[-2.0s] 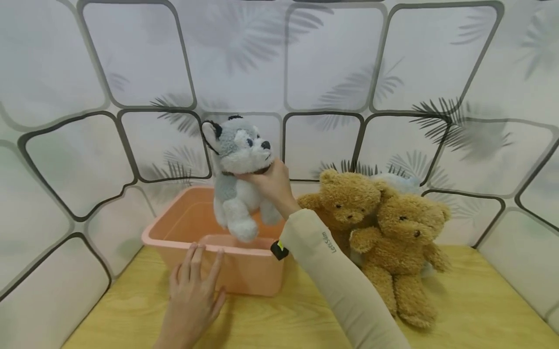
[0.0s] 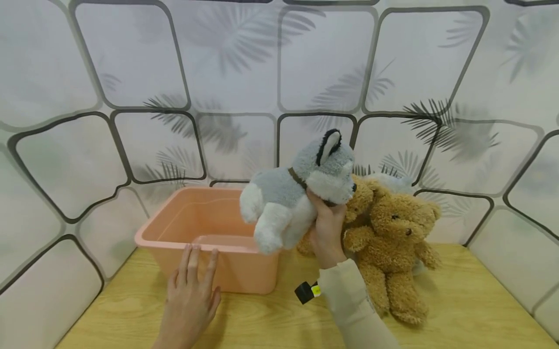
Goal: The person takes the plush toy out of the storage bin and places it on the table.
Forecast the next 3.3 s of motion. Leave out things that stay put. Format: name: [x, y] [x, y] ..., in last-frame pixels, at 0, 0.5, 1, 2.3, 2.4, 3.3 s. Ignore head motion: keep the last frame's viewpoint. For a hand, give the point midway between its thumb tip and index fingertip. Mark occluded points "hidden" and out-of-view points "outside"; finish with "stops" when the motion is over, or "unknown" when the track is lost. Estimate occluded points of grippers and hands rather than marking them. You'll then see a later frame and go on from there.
gray and white plush husky: [297, 192] [316, 204] [335, 212] [337, 253] [336, 254] [324, 262]
right hand: [313, 182] [336, 196] [354, 204] [353, 241] [352, 242] [331, 253]

